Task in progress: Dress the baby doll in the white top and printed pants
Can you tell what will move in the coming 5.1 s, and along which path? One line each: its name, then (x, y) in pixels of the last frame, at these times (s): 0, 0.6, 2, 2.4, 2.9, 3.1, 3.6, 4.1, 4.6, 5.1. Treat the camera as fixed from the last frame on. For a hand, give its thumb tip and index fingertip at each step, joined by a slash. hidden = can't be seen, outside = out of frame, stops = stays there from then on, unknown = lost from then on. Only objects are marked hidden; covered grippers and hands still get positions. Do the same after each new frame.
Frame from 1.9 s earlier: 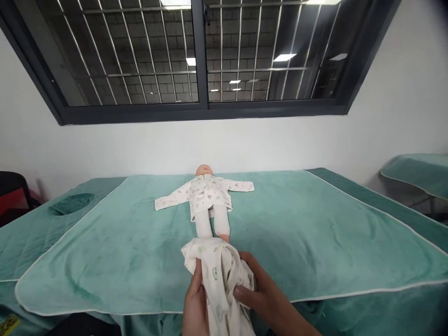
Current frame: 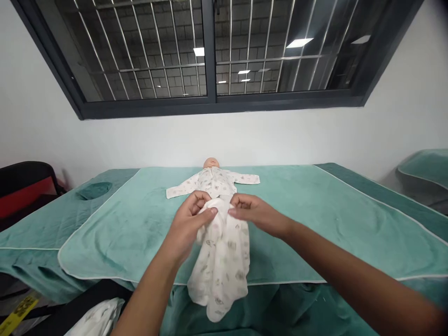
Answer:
printed white baby pants: (220, 257) (218, 245) (229, 242) (220, 254) (227, 246) (227, 234) (224, 223) (222, 217) (219, 213) (217, 212)
baby doll: (216, 187) (216, 187) (216, 187) (216, 187) (216, 187) (229, 183) (227, 185) (220, 185) stops
left hand: (218, 208)/(212, 205) (209, 188)/(217, 186) (221, 220)/(224, 209) (220, 221)/(220, 221) (236, 216)/(236, 216) (235, 204)/(234, 201) (226, 189)/(225, 186) (209, 185)/(211, 189) (221, 186)/(221, 188) (214, 185)/(213, 184)
right hand: (231, 208)/(235, 211) (221, 213)/(225, 206) (230, 195)/(218, 196) (228, 231)/(225, 226) (240, 216)/(234, 213) (239, 206)/(234, 202) (238, 193)/(232, 192) (238, 198)/(238, 198) (218, 189)/(223, 191) (223, 184)/(223, 182)

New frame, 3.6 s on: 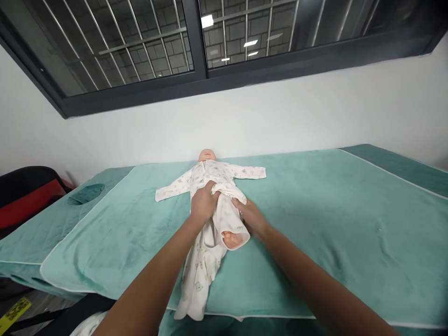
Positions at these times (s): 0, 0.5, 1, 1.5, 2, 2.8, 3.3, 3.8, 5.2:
printed white baby pants: (214, 239) (208, 235) (200, 236) (201, 231) (205, 225) (207, 225) (207, 226) (205, 229) (213, 245)
left hand: (218, 191)/(218, 187) (190, 191)/(194, 196) (204, 193)/(206, 196) (199, 190)/(198, 188) (199, 194)/(200, 199) (208, 202)/(210, 196) (196, 191)/(198, 195) (199, 196)/(203, 197) (192, 242)/(191, 234)
right hand: (232, 198)/(227, 195) (235, 202)/(235, 202) (201, 198)/(210, 198) (210, 189)/(210, 185) (201, 196)/(200, 196) (205, 200)/(200, 200) (202, 213)/(193, 205) (205, 217)/(195, 211) (207, 233)/(206, 228)

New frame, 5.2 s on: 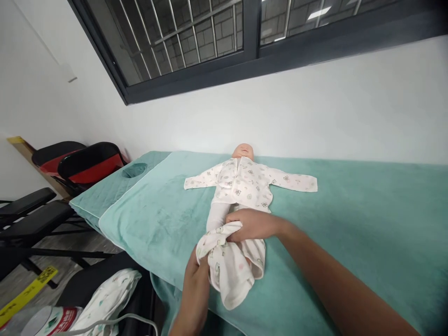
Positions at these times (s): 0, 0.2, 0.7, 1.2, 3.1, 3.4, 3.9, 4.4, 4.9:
printed white baby pants: (233, 259) (229, 256) (225, 244) (229, 248) (221, 245) (225, 236) (224, 240) (228, 243) (228, 243)
left hand: (211, 248)/(211, 236) (206, 231)/(208, 224) (208, 206)/(210, 209) (205, 226)/(202, 217) (207, 229)/(215, 231) (201, 213)/(208, 216) (210, 204)/(207, 189) (233, 200)/(232, 192) (195, 194)/(195, 190)
right hand: (229, 243)/(229, 236) (226, 242)/(222, 231) (225, 232)/(225, 234) (220, 228)/(217, 212) (228, 226)/(229, 225) (234, 209)/(235, 209) (226, 210)/(226, 206) (247, 191)/(249, 196) (276, 207)/(276, 207)

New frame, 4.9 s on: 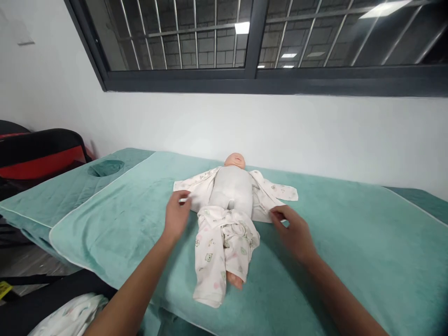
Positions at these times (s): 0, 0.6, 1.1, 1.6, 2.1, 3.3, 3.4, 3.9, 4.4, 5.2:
printed white baby pants: (224, 247) (224, 247) (224, 247) (222, 255) (219, 249) (227, 237) stops
left hand: (192, 199)/(190, 195) (210, 191)/(216, 185) (206, 181)/(208, 180) (212, 228)/(214, 224) (208, 199)/(211, 194) (220, 172)/(221, 176) (221, 174)/(221, 177) (225, 184)/(226, 184) (226, 187)/(232, 182) (223, 196)/(218, 198)
right hand: (273, 213)/(271, 214) (253, 190)/(249, 181) (258, 191)/(258, 197) (246, 236)/(245, 233) (239, 219)/(241, 219) (251, 188)/(250, 188) (251, 186)/(250, 187) (248, 184)/(248, 188) (237, 189)/(239, 186) (243, 189)/(253, 193)

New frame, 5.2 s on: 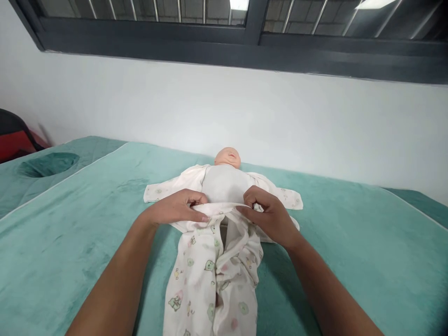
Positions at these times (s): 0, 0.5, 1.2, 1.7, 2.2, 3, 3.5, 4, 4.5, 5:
printed white baby pants: (216, 270) (217, 266) (217, 263) (217, 259) (221, 236) (221, 234) (222, 234) (226, 235) (228, 236) (222, 237)
baby doll: (225, 205) (225, 205) (225, 205) (225, 205) (225, 205) (225, 205) (226, 194) (228, 188) stops
left hand: (210, 218)/(204, 217) (206, 192)/(197, 196) (205, 189)/(199, 192) (212, 188)/(212, 190) (208, 169)/(206, 175) (206, 182)/(207, 183) (201, 204)/(205, 197) (211, 194)/(214, 190) (209, 191)/(211, 190) (209, 186)/(208, 189)
right hand: (240, 206)/(255, 212) (254, 210)/(269, 212) (255, 208)/(264, 213) (247, 198)/(245, 195) (242, 174)/(246, 179) (247, 177)/(248, 186) (253, 206)/(253, 206) (251, 193)/(247, 191) (249, 196)/(247, 189) (246, 196)/(243, 188)

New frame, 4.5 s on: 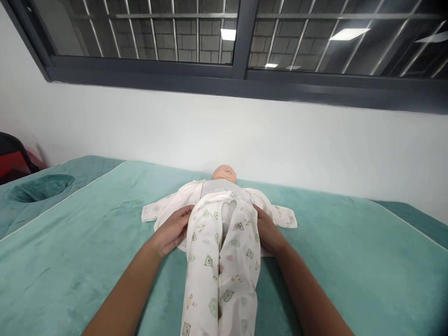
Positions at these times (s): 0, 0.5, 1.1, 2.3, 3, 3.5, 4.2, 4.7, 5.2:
printed white baby pants: (221, 262) (216, 263) (210, 266) (211, 272) (210, 275) (210, 270) (214, 259) (214, 259) (212, 270)
right hand: (242, 217)/(240, 209) (239, 218)/(236, 209) (245, 214)/(242, 214) (244, 207)/(249, 213) (244, 214)/(247, 219) (242, 202)/(241, 205) (237, 190)/(242, 201) (237, 190)/(241, 197) (243, 198)/(242, 194)

